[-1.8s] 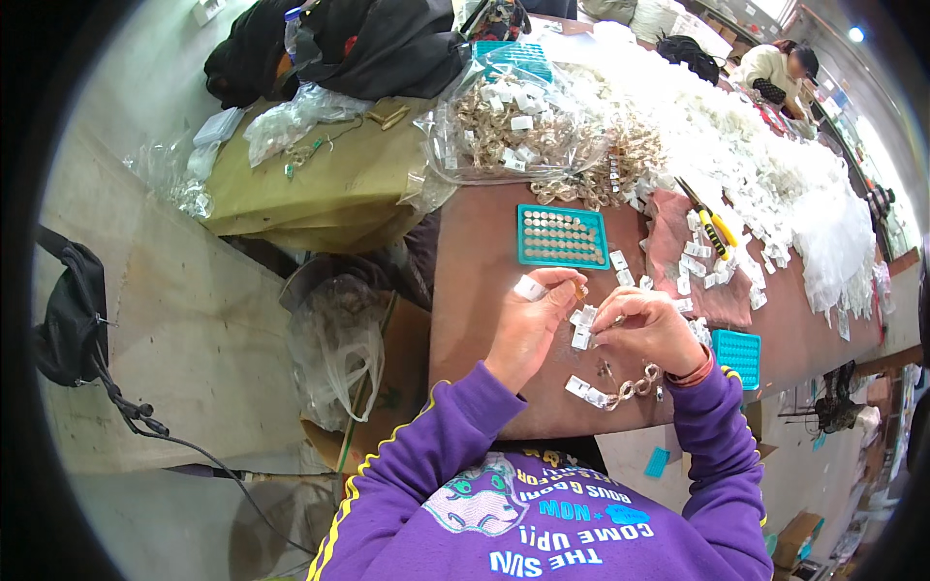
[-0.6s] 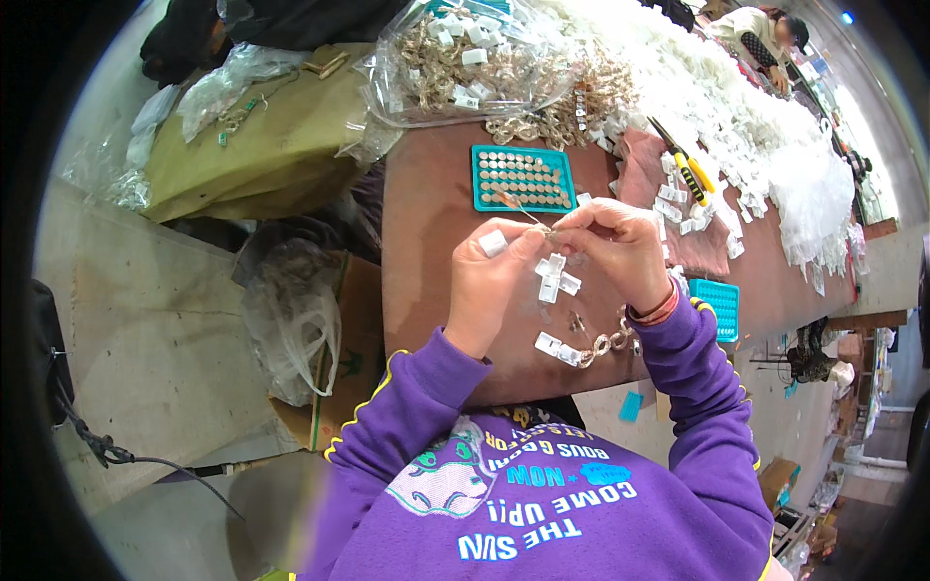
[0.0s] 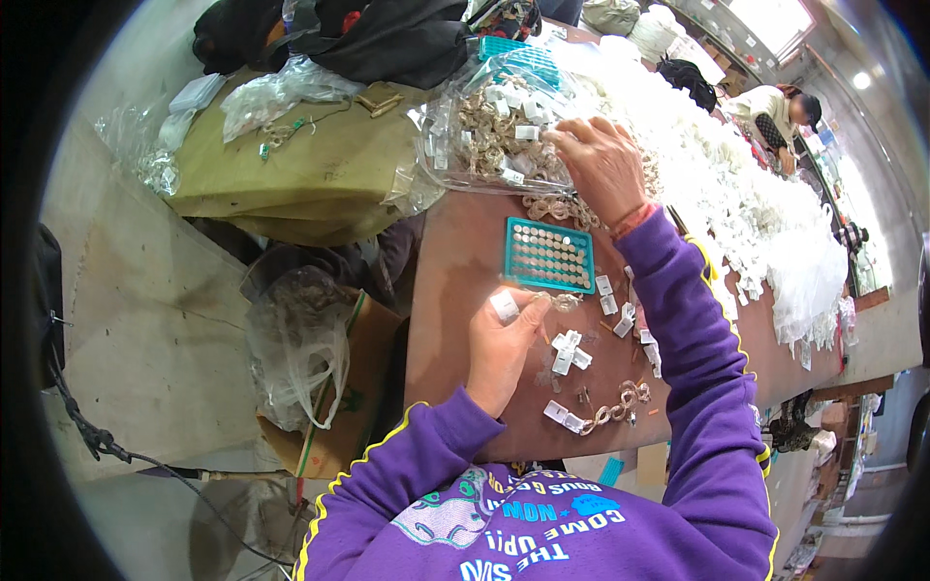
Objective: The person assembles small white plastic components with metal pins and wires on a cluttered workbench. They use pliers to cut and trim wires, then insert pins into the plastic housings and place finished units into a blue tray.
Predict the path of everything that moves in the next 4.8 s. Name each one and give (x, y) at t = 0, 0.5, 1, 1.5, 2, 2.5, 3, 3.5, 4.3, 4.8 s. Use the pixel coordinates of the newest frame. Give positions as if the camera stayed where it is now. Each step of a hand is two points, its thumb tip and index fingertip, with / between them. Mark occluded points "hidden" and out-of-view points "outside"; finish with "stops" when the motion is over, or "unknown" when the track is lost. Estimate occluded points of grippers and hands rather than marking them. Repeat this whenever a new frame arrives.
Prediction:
white plastic battery housing: (504, 306) (501, 305) (492, 302) (518, 312) (529, 317) (525, 312) (525, 316) (514, 304) (521, 305) (513, 304)
coiled copper light wire: (564, 302) (563, 301) (552, 296) (579, 322) (579, 330) (576, 325) (581, 327) (577, 325) (597, 334) (591, 327)
coiled copper light wire: hidden hidden (563, 148) (571, 295) (590, 323) (585, 313) (586, 311) (587, 314) (632, 300) (649, 322)
left hand: (543, 299)/(538, 307) (541, 301)/(535, 301) (533, 294)/(531, 286) (563, 311)/(560, 286) (570, 322)/(567, 310) (565, 317)/(566, 305) (570, 325)/(568, 312) (543, 297)/(553, 292) (547, 309)/(555, 304) (547, 302)/(546, 301)
right hand: (567, 151)/(555, 144) (555, 140)/(555, 139) (559, 135)/(560, 128) (595, 314)/(591, 310) (593, 341)/(588, 319) (599, 329)/(600, 309) (600, 328)/(601, 314) (603, 327)/(605, 316) (644, 325)/(639, 313) (655, 340)/(657, 330)

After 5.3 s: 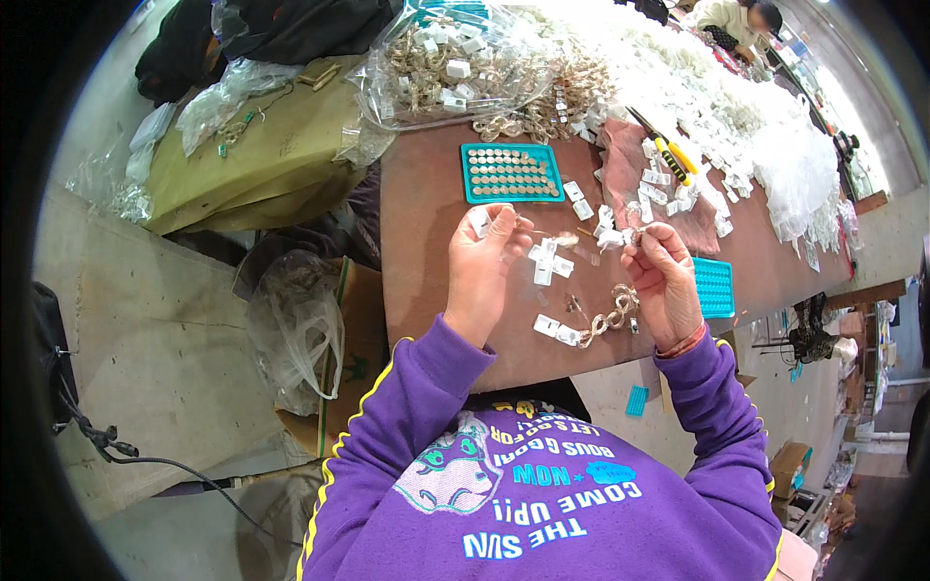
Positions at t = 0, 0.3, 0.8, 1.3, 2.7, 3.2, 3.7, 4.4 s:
white plastic battery housing: (480, 221) (481, 221) (483, 221) hidden (535, 209) (558, 235) (536, 219) (506, 207)
coiled copper light wire: (565, 240) (566, 238) (567, 236) hidden (568, 292) (580, 298) (572, 301) (522, 274)
coiled copper light wire: (634, 240) (597, 200) (622, 293) stops
left hand: (502, 209)/(506, 211) (506, 211)/(511, 213) (513, 211)/(515, 206) (524, 225)/(525, 226) (535, 230)/(525, 221) (549, 250)/(545, 246) (534, 236)/(524, 226) (493, 212)/(499, 211)
right hand: (652, 238)/(650, 228) (626, 212)/(614, 199) (561, 170)/(556, 153) (546, 245)/(549, 230) (560, 233)/(550, 232) (556, 251)/(557, 246) (555, 255)/(554, 255) (576, 192)/(575, 183)

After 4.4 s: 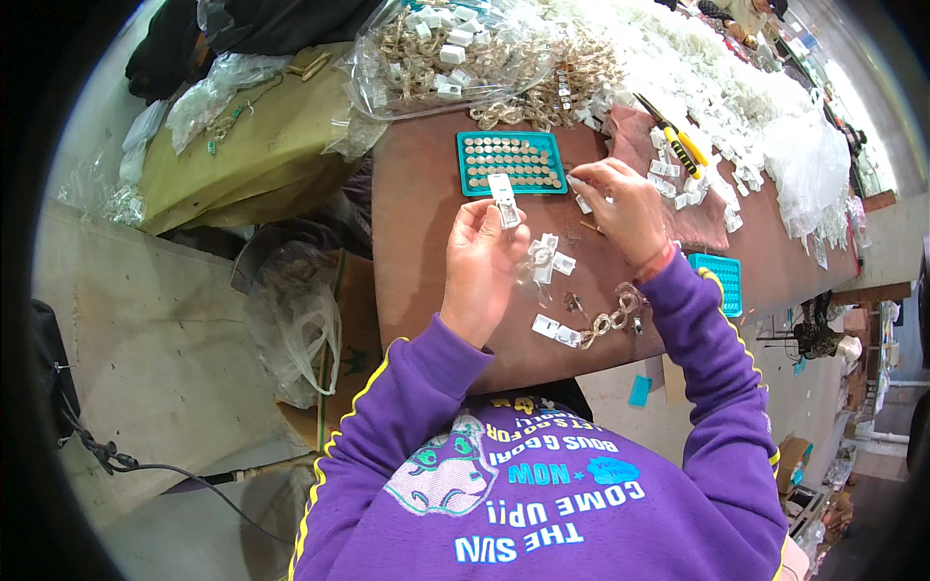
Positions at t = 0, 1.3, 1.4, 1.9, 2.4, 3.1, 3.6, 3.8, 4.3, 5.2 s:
white plastic battery housing: (504, 200) (519, 197) (519, 197) (528, 202) (514, 198) (520, 199) (526, 204) (522, 203) (540, 213) (531, 221)
coiled copper light wire: (520, 272) (519, 272) (519, 272) (519, 278) (520, 278) (518, 276) (523, 278) (520, 278) (527, 289) (513, 261)
left hand: (489, 206)/(497, 205) (507, 206)/(511, 199) (509, 208)/(512, 201) (515, 211)/(518, 206) (500, 205)/(508, 204) (505, 205)/(509, 203) (513, 209)/(515, 207) (507, 209)/(510, 207) (521, 214)/(530, 206) (508, 217)/(523, 208)
right hand: (580, 184)/(578, 174) (545, 203)/(545, 194) (536, 210)/(536, 202) (544, 214)/(536, 197) (540, 233)/(520, 205) (554, 186)/(552, 177) (532, 217)/(535, 207) (536, 219)/(534, 206) (533, 206)/(532, 193) (541, 235)/(537, 198)

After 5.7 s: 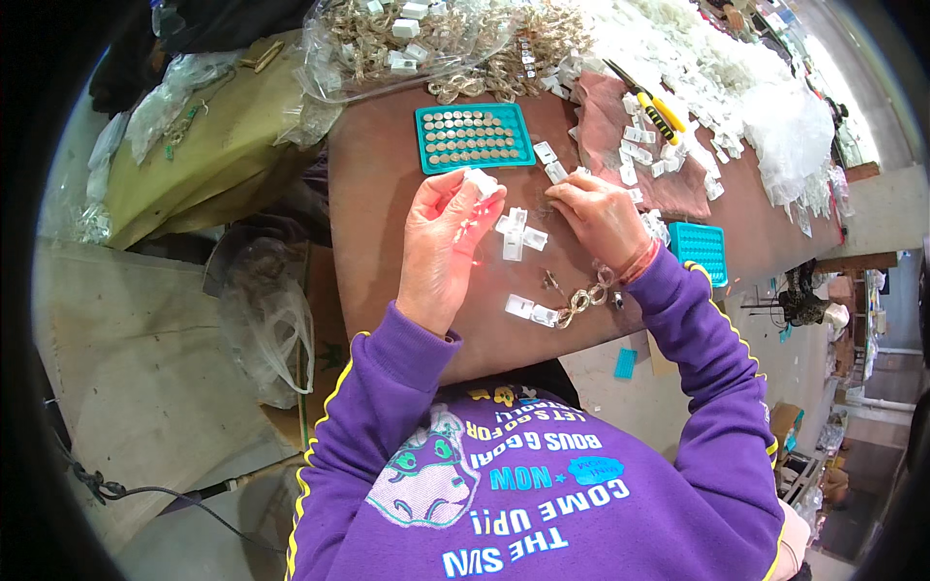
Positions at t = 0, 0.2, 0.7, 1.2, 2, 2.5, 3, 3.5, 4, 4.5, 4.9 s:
white plastic battery housing: (481, 183) (477, 180) (495, 191) (514, 209) (512, 204) (509, 203) (507, 204) (481, 185) (505, 198) outside hidden
coiled copper light wire: (468, 228) (471, 231) (467, 244) (488, 239) (489, 239) (491, 234) (482, 235) (473, 237) (507, 238) (366, 47) hidden
left hand: (464, 183)/(466, 174) (461, 183)/(463, 174) (476, 187)/(484, 178) (497, 196)/(516, 189) (492, 195)/(514, 186) (491, 196)/(507, 187) (490, 197)/(506, 187) (459, 182)/(480, 178) (479, 199)/(508, 197) (415, 55)/(362, 21) (477, 113)/(472, 85)
right hand: (558, 208)/(553, 199) (553, 204)/(548, 198) (550, 188)/(544, 182) (543, 204)/(539, 183) (529, 199)/(534, 185) (530, 205)/(530, 195) (522, 199)/(527, 193) (532, 250)/(525, 230) (525, 291)/(517, 284) (578, 308)/(577, 294) (597, 311)/(598, 299)

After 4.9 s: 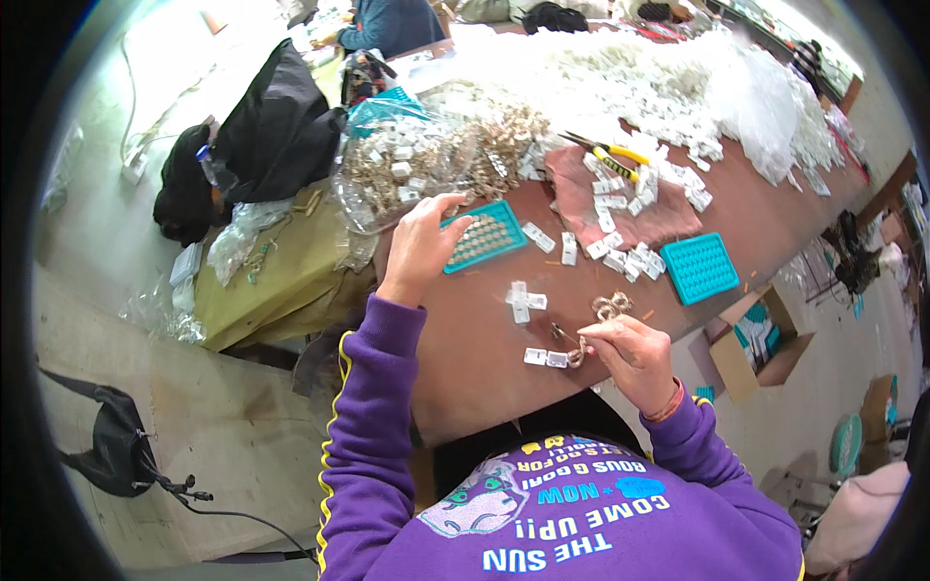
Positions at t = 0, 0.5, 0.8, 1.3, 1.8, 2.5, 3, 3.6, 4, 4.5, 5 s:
coiled copper light wire: (613, 304) (613, 304) (611, 301) (599, 291) (566, 204) (493, 258) (512, 266) (542, 301) (542, 309) (536, 316) (529, 323)
coiled copper light wire: (606, 314) (606, 314) (606, 314) (606, 314) (544, 245) (517, 277) (544, 250) stops
white plastic battery housing: (538, 237) (551, 233) (492, 230) (503, 274) (499, 286) (479, 288) (462, 290) (479, 293) (483, 290) (487, 294) (462, 292)
left hand: (467, 219)/(459, 198) (544, 238)/(551, 227) (495, 232)/(497, 218) (485, 265)/(486, 265) (481, 267)/(494, 258) (466, 260)/(479, 246) (489, 267)/(488, 254) (511, 270)/(512, 257) (516, 275)/(518, 261) (518, 277)/(515, 274) (492, 269)/(488, 274)
right hand: (592, 341)/(587, 330) (644, 330)/(640, 321) (636, 305)/(634, 291) (613, 286)/(615, 276) (588, 211)/(589, 212) (531, 273)/(527, 262) (534, 271)/(528, 267) (530, 278)/(526, 282) (545, 289)/(542, 293) (534, 285)/(531, 270) (504, 281)/(509, 271)

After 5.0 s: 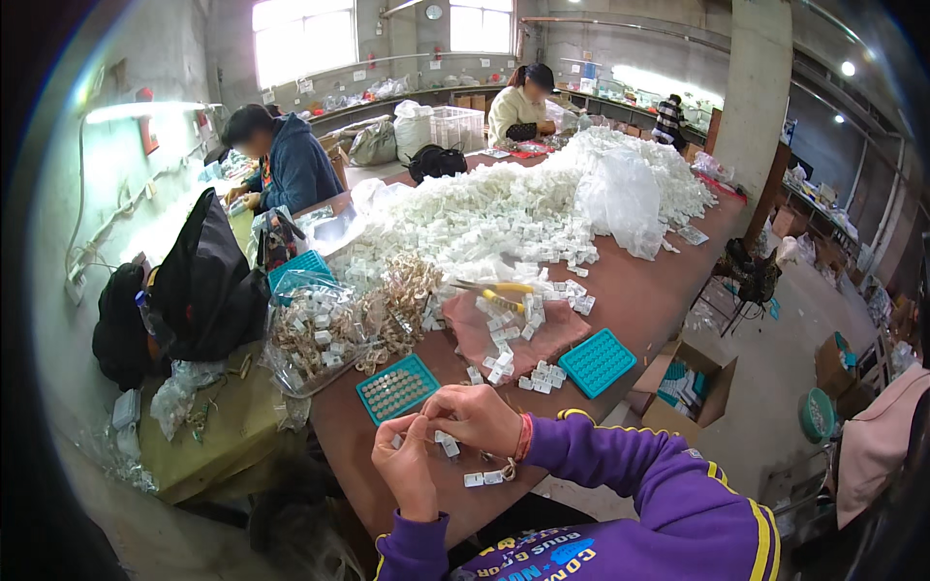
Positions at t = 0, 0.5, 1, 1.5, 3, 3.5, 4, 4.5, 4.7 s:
coiled copper light wire: (459, 453) (455, 460) (442, 428) (442, 460) hidden (424, 426) (428, 441) stops
white plastic battery housing: (398, 439) (418, 445) (418, 433) (392, 430) (402, 437) (384, 413) (389, 415) (396, 409) (401, 407)
silver button battery: hidden hidden hidden hidden hidden hidden (428, 384) (423, 378) (411, 393)
left hand: (419, 415)/(416, 420) (404, 441)/(383, 402) (416, 450)/(411, 448) (407, 447)/(394, 440) (411, 452)/(402, 450) (381, 422)/(385, 420) (386, 422)/(387, 420) (390, 420)/(394, 412) (396, 418)/(400, 413)
right hand: (431, 423)/(433, 414) (430, 442)/(431, 444) (421, 408)/(418, 409) (413, 438)/(412, 441) (437, 458)/(437, 454) (446, 379)/(441, 373) (433, 382)/(437, 375) (422, 371)/(418, 367) (420, 393)/(415, 387)

